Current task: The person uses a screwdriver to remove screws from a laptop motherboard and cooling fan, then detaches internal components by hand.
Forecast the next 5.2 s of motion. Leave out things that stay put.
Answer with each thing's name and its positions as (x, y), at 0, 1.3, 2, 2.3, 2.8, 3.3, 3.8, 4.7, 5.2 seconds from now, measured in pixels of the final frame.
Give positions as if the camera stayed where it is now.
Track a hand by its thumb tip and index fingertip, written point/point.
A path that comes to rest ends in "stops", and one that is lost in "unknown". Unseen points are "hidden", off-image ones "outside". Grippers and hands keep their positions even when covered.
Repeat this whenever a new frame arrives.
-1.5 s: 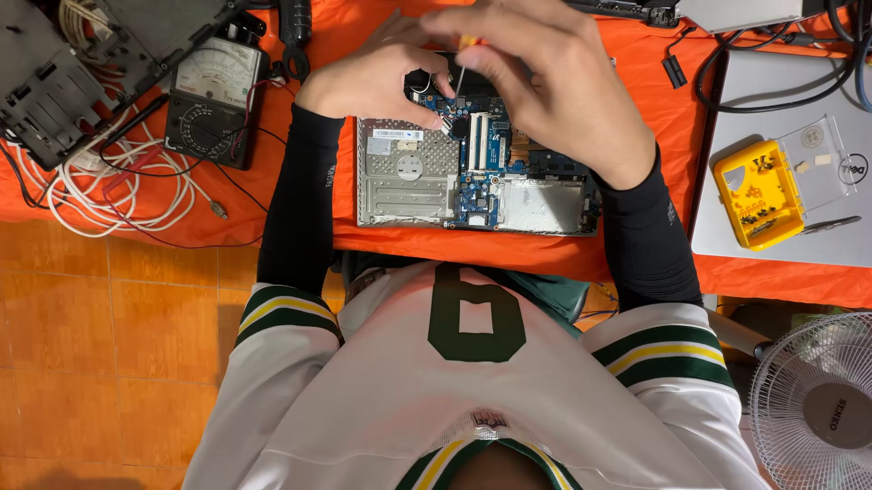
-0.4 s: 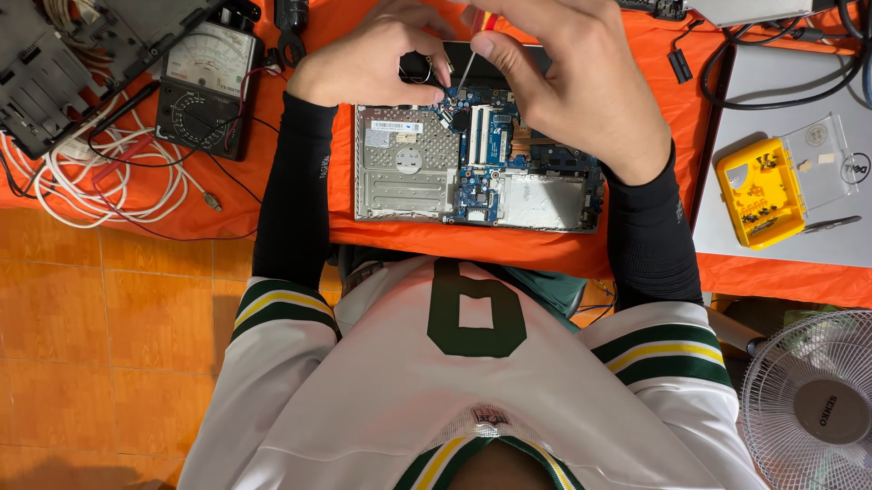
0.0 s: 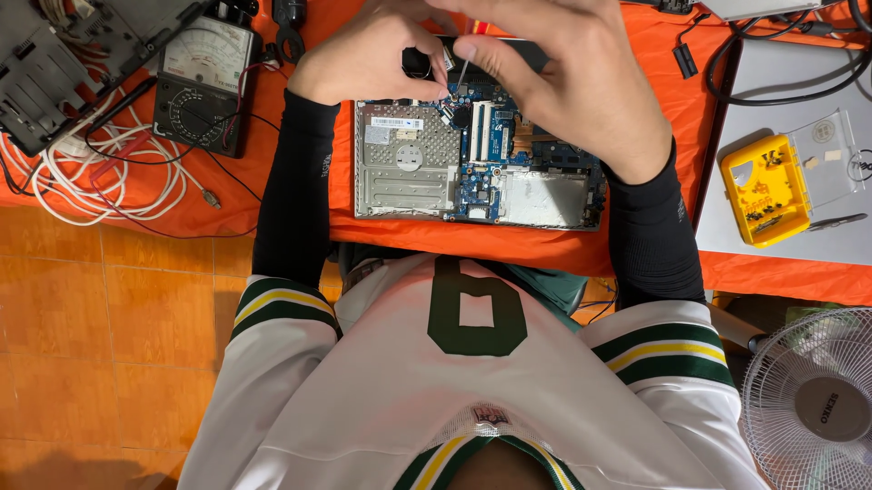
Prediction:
yellow and red handled screwdriver: (473, 38) (443, 47) (473, 43) (496, 42) (476, 41) (481, 51) (502, 69) (521, 56) (516, 51)
left hand: (443, 92)/(435, 78) (435, 108)/(431, 99) (448, 110)/(445, 96) (451, 108)/(446, 96) (505, 200)/(556, 201) outside (545, 290)/(547, 280) (445, 147)/(458, 90) (438, 128)/(449, 97)
right hand: (472, 53)/(460, 11) (449, 28)/outside (472, 43)/outside (469, 46)/outside (459, 59)/outside (465, 42)/outside (490, 75)/(496, 19) (507, 55)/(533, 12) (492, 51)/outside

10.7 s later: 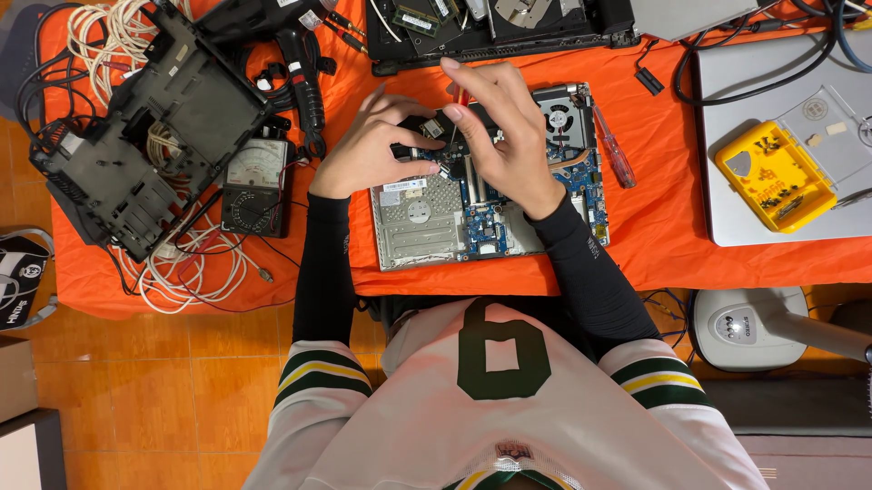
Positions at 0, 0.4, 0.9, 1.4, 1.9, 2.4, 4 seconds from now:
yellow and red handled screwdriver: (461, 105) (457, 110) (459, 105) (458, 105) (472, 105) (483, 107) hidden
left hand: (434, 177)/(437, 154) (434, 176)/(438, 153) (435, 175)/(438, 152) (435, 177)/(439, 156) (442, 178)/(441, 158) (447, 179)/(442, 153) (462, 137)/(454, 136)
right hand: (447, 108)/(448, 63) (440, 118)/(443, 67) (452, 107)/(448, 61) (455, 109)/(460, 72) (475, 96)/(484, 50) (495, 99)/(510, 63) unknown

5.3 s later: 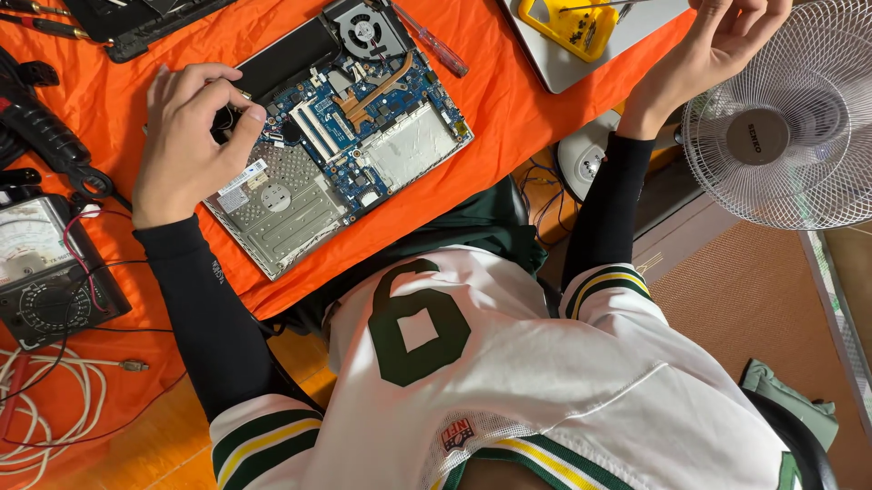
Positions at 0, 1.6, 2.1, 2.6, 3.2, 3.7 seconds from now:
yellow and red handled screwdriver: (647, 1) outside hidden hidden outside outside
left hand: (252, 118)/(239, 120) (288, 162)/(253, 110) (258, 180)/(217, 143) (289, 158)/(254, 120) (274, 120)/(248, 90) (281, 144)/(241, 72)

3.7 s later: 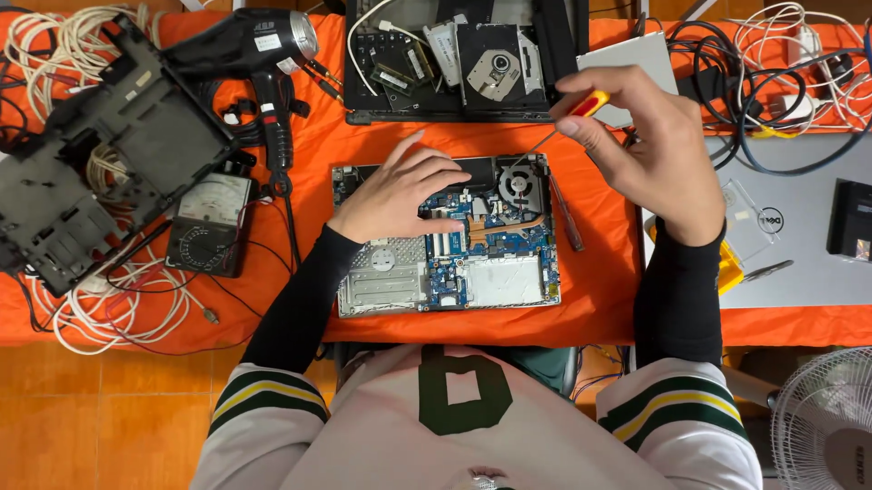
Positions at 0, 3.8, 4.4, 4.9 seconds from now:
yellow and red handled screwdriver: (565, 122) (523, 150) (534, 146) (516, 158)
right hand: (558, 124)/(579, 93) (551, 157)/(554, 141) (549, 149)/(539, 143) (525, 157)/(510, 144)

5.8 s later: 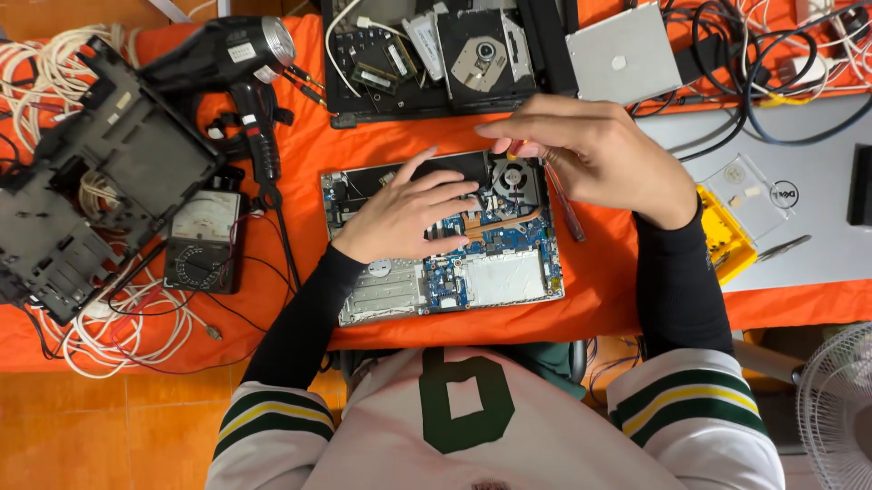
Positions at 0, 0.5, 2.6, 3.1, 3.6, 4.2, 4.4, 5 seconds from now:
left hand: (465, 245)/(472, 206) (461, 245)/(468, 207) (461, 225)/(454, 202) (470, 235)/(477, 200) (463, 237)/(459, 207) (444, 229)/(443, 211) (420, 211)/(417, 170) (392, 216)/(399, 181)
right hand: (541, 150)/(486, 128) (528, 143)/(491, 116) (546, 156)/(543, 142) (536, 162)/(544, 146) unknown

